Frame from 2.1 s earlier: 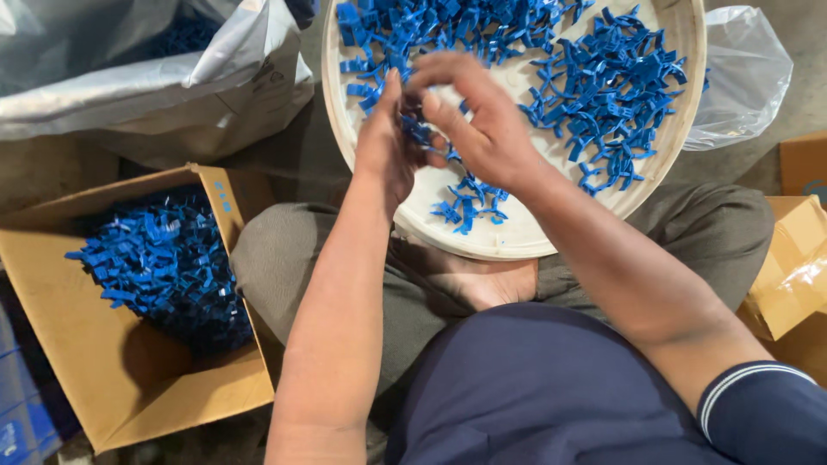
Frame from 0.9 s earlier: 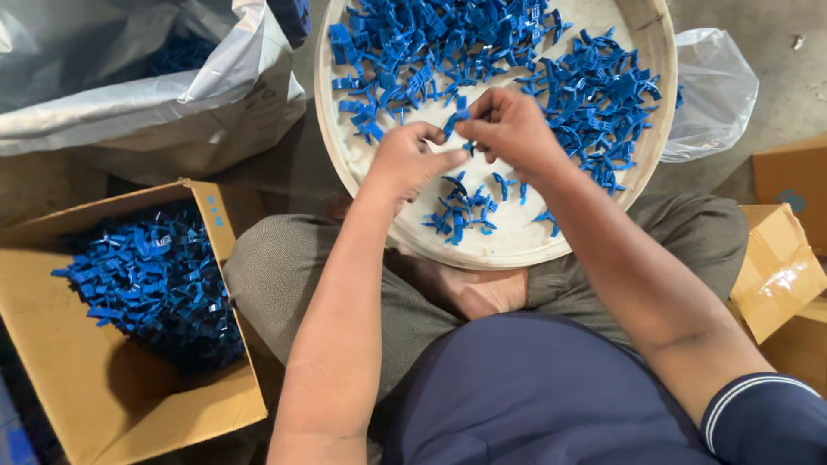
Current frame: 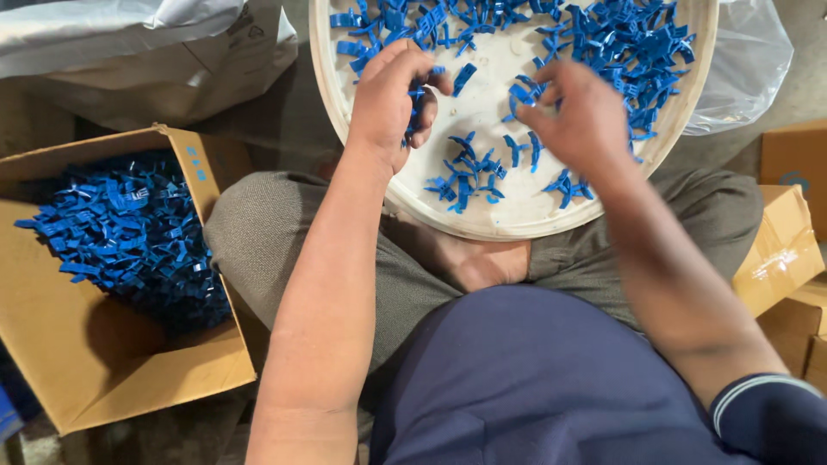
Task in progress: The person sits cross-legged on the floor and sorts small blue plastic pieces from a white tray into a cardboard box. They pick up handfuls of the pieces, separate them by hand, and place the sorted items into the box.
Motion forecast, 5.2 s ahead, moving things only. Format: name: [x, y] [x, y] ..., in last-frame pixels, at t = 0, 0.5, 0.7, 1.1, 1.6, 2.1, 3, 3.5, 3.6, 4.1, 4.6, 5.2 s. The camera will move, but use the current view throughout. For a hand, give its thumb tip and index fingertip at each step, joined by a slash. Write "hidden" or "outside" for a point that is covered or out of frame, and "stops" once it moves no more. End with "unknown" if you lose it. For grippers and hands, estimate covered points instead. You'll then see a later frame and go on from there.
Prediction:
flat blue plastic clip: [522, 97] [507, 101] [506, 106] [559, 47] hidden hidden hidden hidden hidden hidden hidden hidden
left hand: [431, 60]/[424, 75] [450, 85]/[436, 89] [496, 150]/[470, 135] [488, 112]/[480, 127] [426, 61]/[431, 69] [444, 78]/[439, 79] [434, 47]/[430, 81] [415, 57]/[412, 73] [417, 53]/[411, 73] [407, 40]/[398, 59] [406, 42]/[396, 50] [424, 57]/[412, 66]
right hand: [526, 110]/[544, 83] [502, 108]/[510, 100] [504, 104]/[517, 99] [539, 62]/[558, 57] [472, 181]/[464, 163] [449, 199]/[443, 179] [450, 168]/[451, 141] [429, 163]/[440, 130] [445, 193]/[451, 168] [538, 11]/outside [457, 129]/[463, 71] [500, 176]/[478, 132]

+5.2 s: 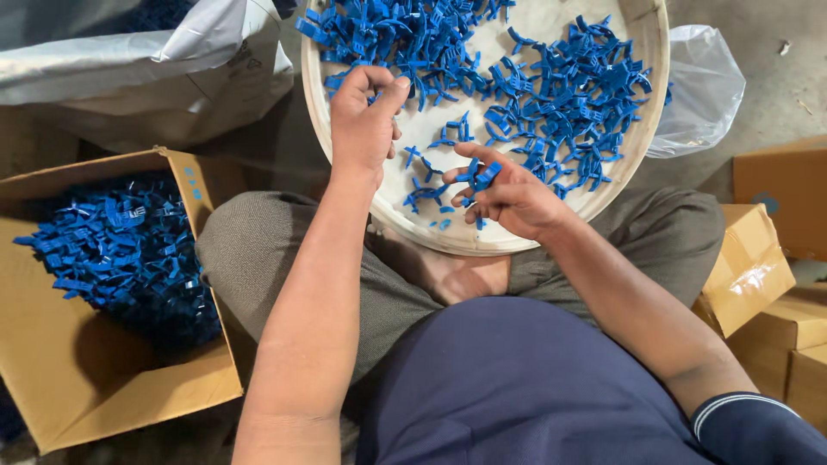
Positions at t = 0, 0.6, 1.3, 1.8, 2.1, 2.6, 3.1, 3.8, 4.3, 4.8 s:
handful of small blue plastic pieces: hidden hidden hidden [345, 180] [367, 183] [368, 164] [367, 168] [397, 150] [377, 147] [417, 157]
left hand: [405, 80]/[394, 88] [448, 171]/[428, 157] [403, 149]/[404, 166] [320, 168]/[328, 178] [367, 158]/[364, 153] [353, 129]/[360, 126] [349, 122]/[354, 132] [411, 129]/[413, 141] [390, 113]/[391, 127] [444, 153]/[436, 168]
right hand: [481, 194]/[460, 150] [485, 132]/[468, 108] [429, 143]/[428, 126] [479, 182]/[490, 163] [452, 142]/[452, 125] [450, 143]/[447, 116] [404, 158]/[420, 151] [439, 166]/[449, 161] [430, 171]/[421, 156] [446, 162]/[448, 144]

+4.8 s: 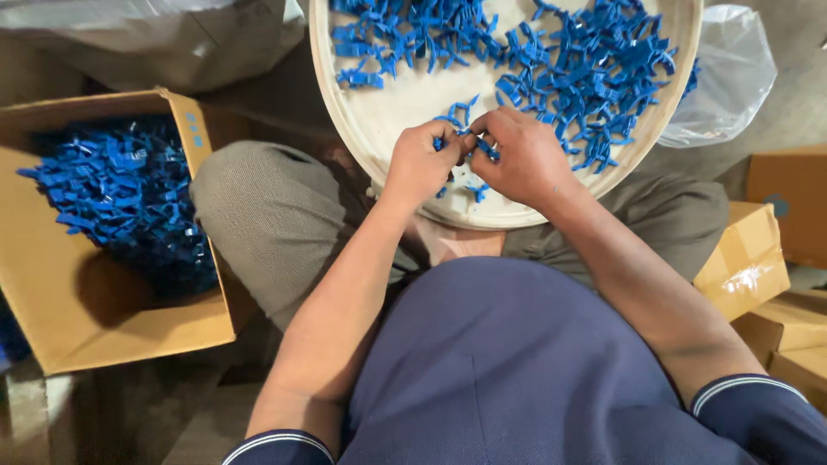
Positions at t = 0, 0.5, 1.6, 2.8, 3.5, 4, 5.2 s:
handful of small blue plastic pieces: [439, 143] [428, 149] [387, 101] [400, 101] [400, 98] [398, 97] [423, 85]
left hand: [468, 143]/[458, 157] [448, 135]/[441, 123] [391, 56]/[384, 51] [413, 57]/[407, 62] [402, 43]/[399, 48] [405, 48]/[399, 54] [454, 81]/[449, 93]
right hand: [472, 152]/[475, 133] [536, 151]/[536, 138] [504, 135]/[503, 124] [526, 104]/[519, 96] [526, 108]/[535, 87] [426, 98]/[435, 83] [504, 47]/[499, 72]

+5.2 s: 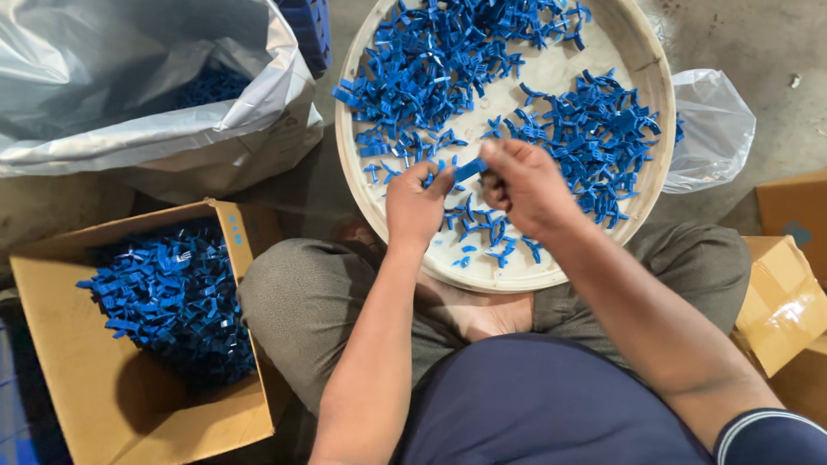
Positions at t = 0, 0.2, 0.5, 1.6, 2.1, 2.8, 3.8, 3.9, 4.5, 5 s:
handful of small blue plastic pieces: [428, 181] [416, 179] [413, 184] [423, 196] [444, 205] [395, 185] [399, 188] [400, 189] [439, 180] [426, 195]
flat blue plastic clip: [469, 169] [503, 175] hidden hidden hidden hidden hidden hidden hidden hidden
left hand: [453, 174]/[450, 183] [441, 162]/[441, 182] [432, 160]/[433, 180] [414, 152]/[426, 160] [421, 156]/[462, 169] [380, 150]/[393, 150] [384, 153]/[378, 147] [385, 152]/[381, 149] [470, 172]/[459, 177] [431, 166]/[430, 168]
right hand: [488, 146]/[488, 164] [505, 148]/[497, 162] [444, 222]/[449, 221] [520, 170]/[500, 179] [504, 156]/[498, 163] [576, 178]/[581, 166] [458, 223]/[445, 210] [449, 220]/[429, 212] [470, 199]/[472, 192] [474, 222]/[485, 221]

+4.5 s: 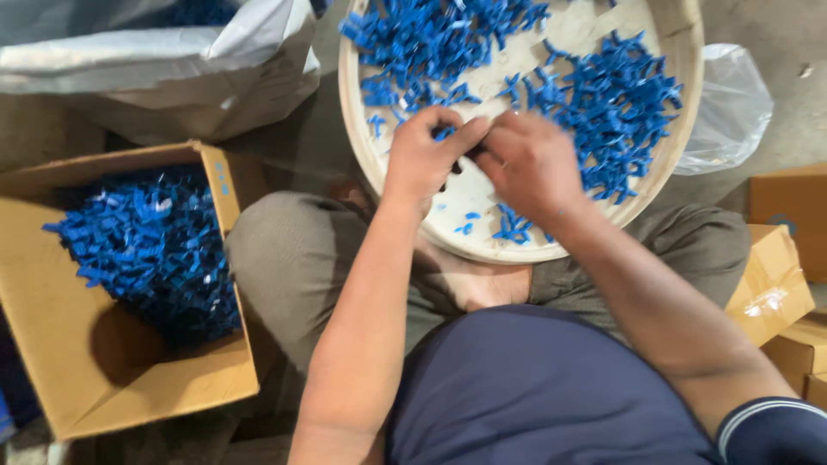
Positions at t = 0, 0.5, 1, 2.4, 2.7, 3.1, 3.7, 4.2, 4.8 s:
handful of small blue plastic pieces: [443, 134] [425, 150] [417, 135] [396, 122] [399, 126] [402, 129] [407, 133] stops
left hand: [480, 128]/[465, 133] [434, 118]/[433, 120] [409, 98]/[409, 91] [356, 89]/[380, 78] [371, 89]/[380, 74] [382, 88]/[387, 75] [392, 90]/[395, 78] stops
right hand: [476, 159]/[479, 151] [472, 186]/[484, 186] [486, 123]/[491, 124] [440, 160]/[457, 158] [481, 174]/[490, 171] [492, 171]/[494, 168] [445, 181]/[438, 159] [437, 159]/[440, 156] [448, 185]/[452, 167]

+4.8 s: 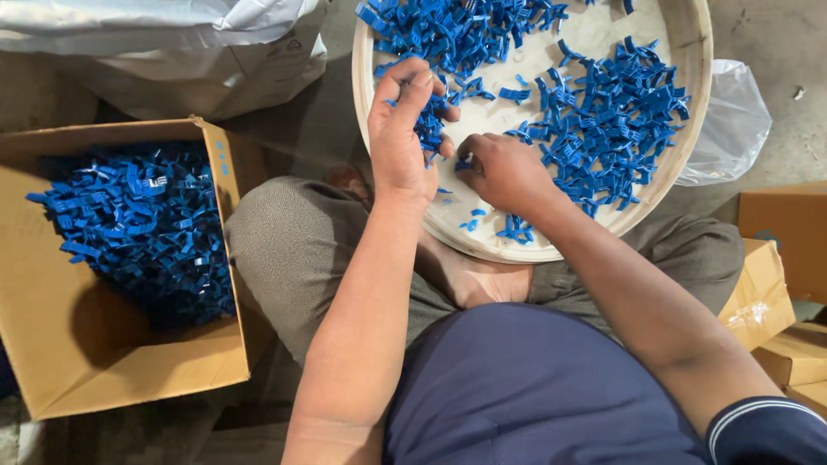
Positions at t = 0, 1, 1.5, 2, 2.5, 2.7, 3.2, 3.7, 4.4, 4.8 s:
handful of small blue plastic pieces: [429, 124] [423, 111] [417, 111] [402, 121] [310, 45] outside hidden hidden hidden hidden
pile of curved blue plastic clips: [614, 125] [614, 125] [614, 125] [614, 125] [614, 125] [614, 125] [614, 125] [614, 125] [598, 109] [615, 114]
left hand: [420, 78]/[421, 66] [400, 63]/[416, 65] [391, 68]/[400, 66] [384, 74]/[391, 74] outside outside [410, 88]/[388, 32] [440, 147]/[424, 108] [454, 167]/[436, 83] [510, 114]/[487, 65]
right hand: [460, 178]/[465, 160] [487, 199]/[492, 194] [488, 162]/[486, 138] [459, 181]/[459, 159] [504, 212]/[505, 188] [514, 208]/[515, 185] [491, 208]/[493, 184] [499, 172]/[497, 158] [602, 97]/[616, 88] [614, 98]/[612, 90]

